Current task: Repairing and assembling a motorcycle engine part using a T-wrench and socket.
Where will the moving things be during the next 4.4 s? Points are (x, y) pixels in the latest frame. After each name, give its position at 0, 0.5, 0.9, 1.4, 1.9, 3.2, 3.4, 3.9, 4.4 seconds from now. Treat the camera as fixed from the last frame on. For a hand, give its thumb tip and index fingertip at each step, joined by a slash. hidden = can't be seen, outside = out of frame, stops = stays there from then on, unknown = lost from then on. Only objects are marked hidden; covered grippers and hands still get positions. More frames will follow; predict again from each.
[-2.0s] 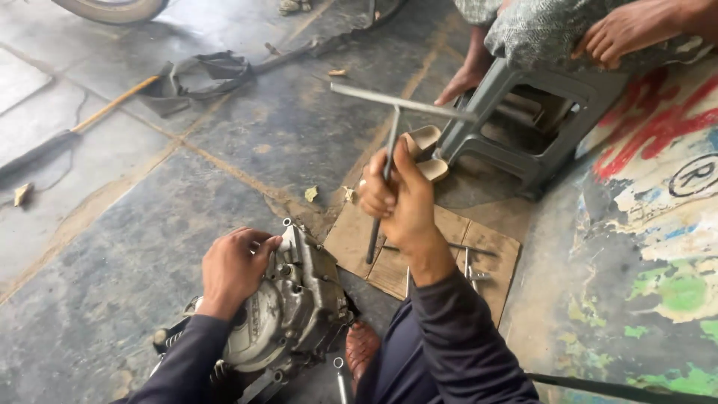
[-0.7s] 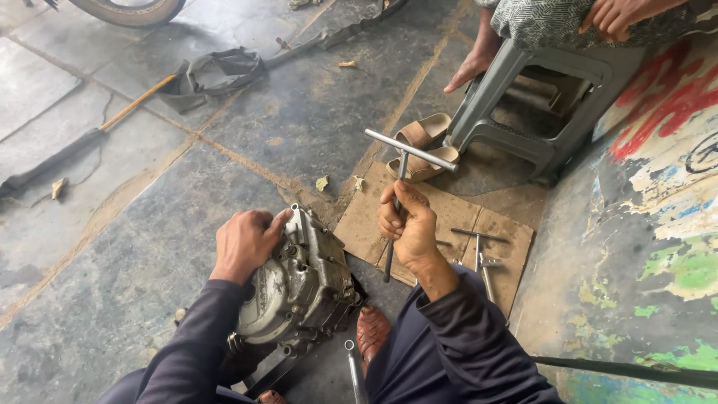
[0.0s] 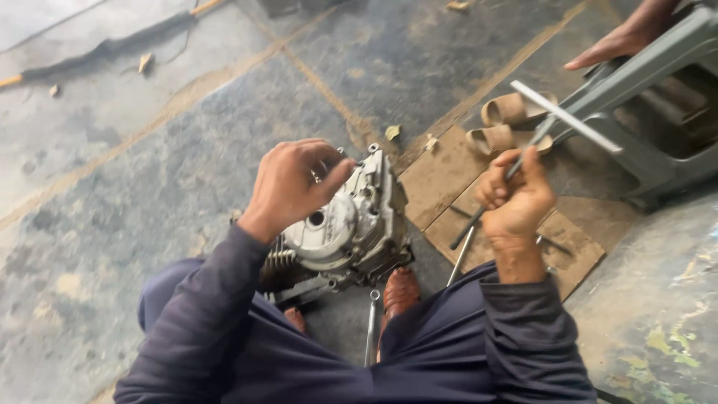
steel T-handle socket wrench: (532, 144) (520, 150) (523, 148) (515, 148) (380, 164) (296, 200) (301, 200) (316, 194) (333, 195)
left hand: (345, 161)/(336, 169) (341, 252)/(335, 242) (339, 264)/(341, 249) (347, 249)/(344, 232) (348, 246)/(349, 231) (333, 257)/(334, 233) (336, 253)/(333, 234) (342, 252)/(329, 228) (340, 250)/(331, 217)
right hand: (540, 150)/(504, 165) (534, 151)/(494, 173) (537, 149)/(499, 169) (530, 150)/(486, 155) (384, 190)/(348, 178) (293, 227)/(289, 206) (293, 228)/(287, 210) (301, 224)/(316, 210) (322, 224)/(309, 202)

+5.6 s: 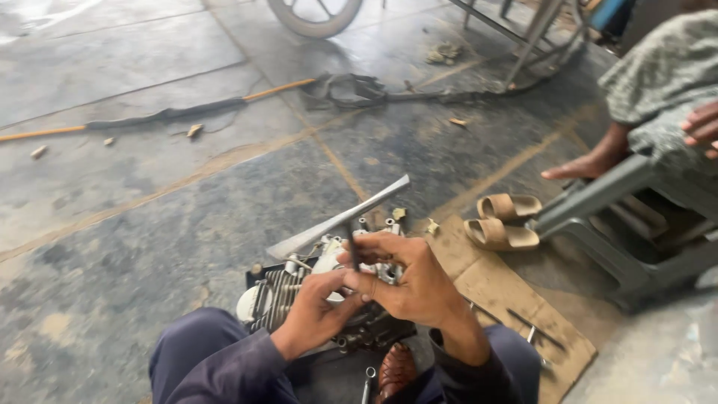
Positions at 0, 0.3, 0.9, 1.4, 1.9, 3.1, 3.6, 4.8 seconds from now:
steel T-handle socket wrench: (353, 247) (326, 226) (333, 238) (331, 241) (316, 250) (348, 255) (345, 257) (379, 261)
left hand: (371, 297)/(372, 287) (363, 280)/(371, 261) (370, 291)/(375, 259) (371, 298)/(376, 259) (369, 307)/(376, 277) (377, 303)/(378, 281) (363, 311)/(366, 297) (379, 305)/(381, 294)
right hand: (351, 280)/(351, 249) (477, 206)/(481, 240) (443, 205)/(497, 171) (564, 222)/outside (538, 240)/(642, 199) (346, 282)/(343, 260) (342, 280)/(335, 269) (364, 269)/(364, 253)

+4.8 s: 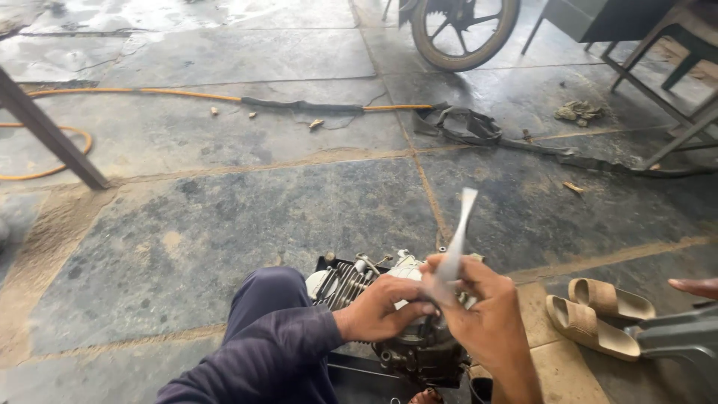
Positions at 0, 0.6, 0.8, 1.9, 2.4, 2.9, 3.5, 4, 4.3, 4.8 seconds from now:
steel T-handle socket wrench: (445, 275) (425, 250) (406, 248) (386, 239) (388, 241) (389, 252) (391, 258) (406, 261) (398, 258) (490, 279)
left hand: (432, 318)/(437, 308) (432, 309)/(440, 296) (423, 300)/(434, 281) (420, 299)/(429, 280) (414, 296)/(424, 276) (393, 307)/(403, 292) (390, 309)/(398, 286) (398, 303)/(407, 275) (393, 314)/(404, 294) (375, 310)/(372, 299)
right hand: (430, 276)/(434, 261) (575, 301)/(602, 283) outside outside (580, 254)/(633, 232) (403, 276)/(398, 262) (407, 275)/(405, 261) (417, 274)/(420, 229) (419, 251)/(427, 254) (569, 285)/(522, 274)

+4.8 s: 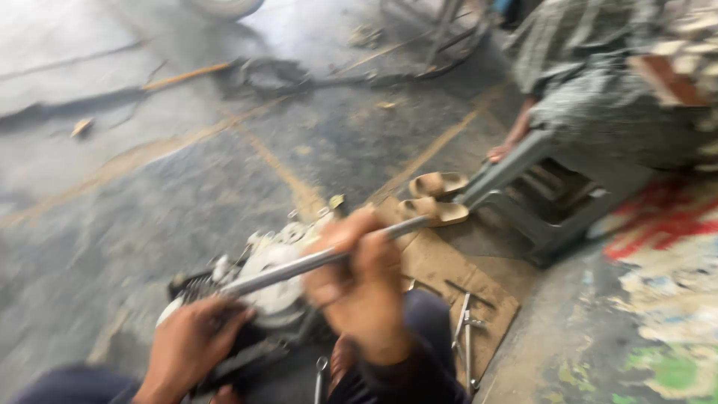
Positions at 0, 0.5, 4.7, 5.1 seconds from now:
steel T-handle socket wrench: (314, 267) (294, 272) (157, 291) (150, 296)
left hand: (247, 319)/(241, 309) (263, 332)/(262, 316) unknown
right hand: (384, 238)/(342, 247) (374, 245)/(325, 251) (182, 315)/(154, 295) (182, 305)/(188, 284)

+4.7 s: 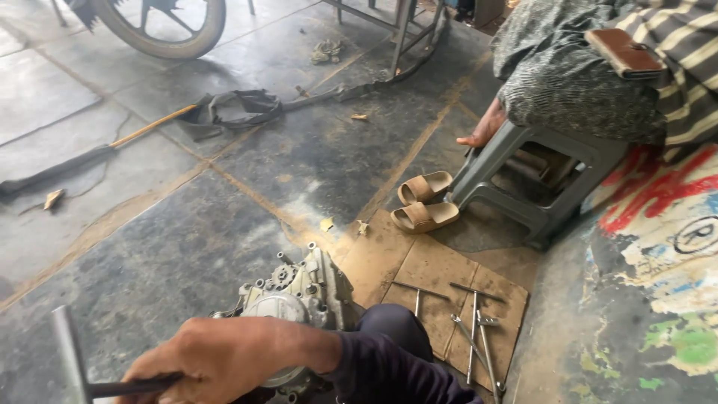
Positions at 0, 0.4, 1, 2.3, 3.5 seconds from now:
steel T-handle socket wrench: (129, 387) (128, 386) (114, 389) hidden (181, 282)
right hand: outside/(127, 392) (157, 399)/(163, 369) (396, 171)/(361, 160) (398, 167)/(374, 162) (459, 130)/(438, 129)

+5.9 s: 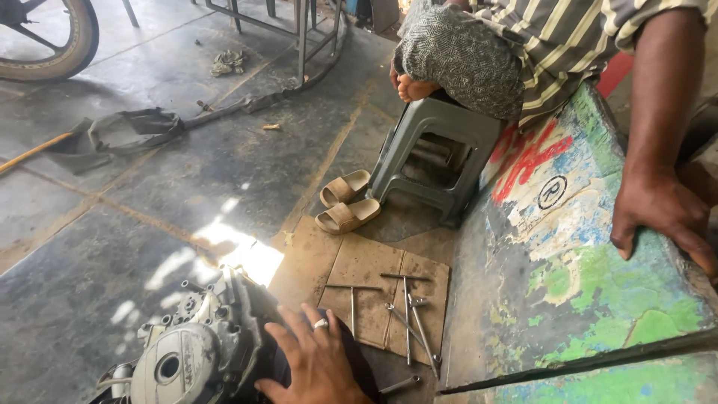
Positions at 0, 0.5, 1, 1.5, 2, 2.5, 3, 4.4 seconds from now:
left hand: (6, 254)/(20, 312) (155, 206)/(160, 288) outside outside outside outside outside outside
right hand: (265, 390)/(278, 322) (361, 284)/(377, 238) (375, 324)/(445, 256) (366, 329)/(440, 252) (368, 299)/(434, 217) (318, 353)/(366, 271) (326, 349)/(364, 279) (383, 317)/(395, 272)

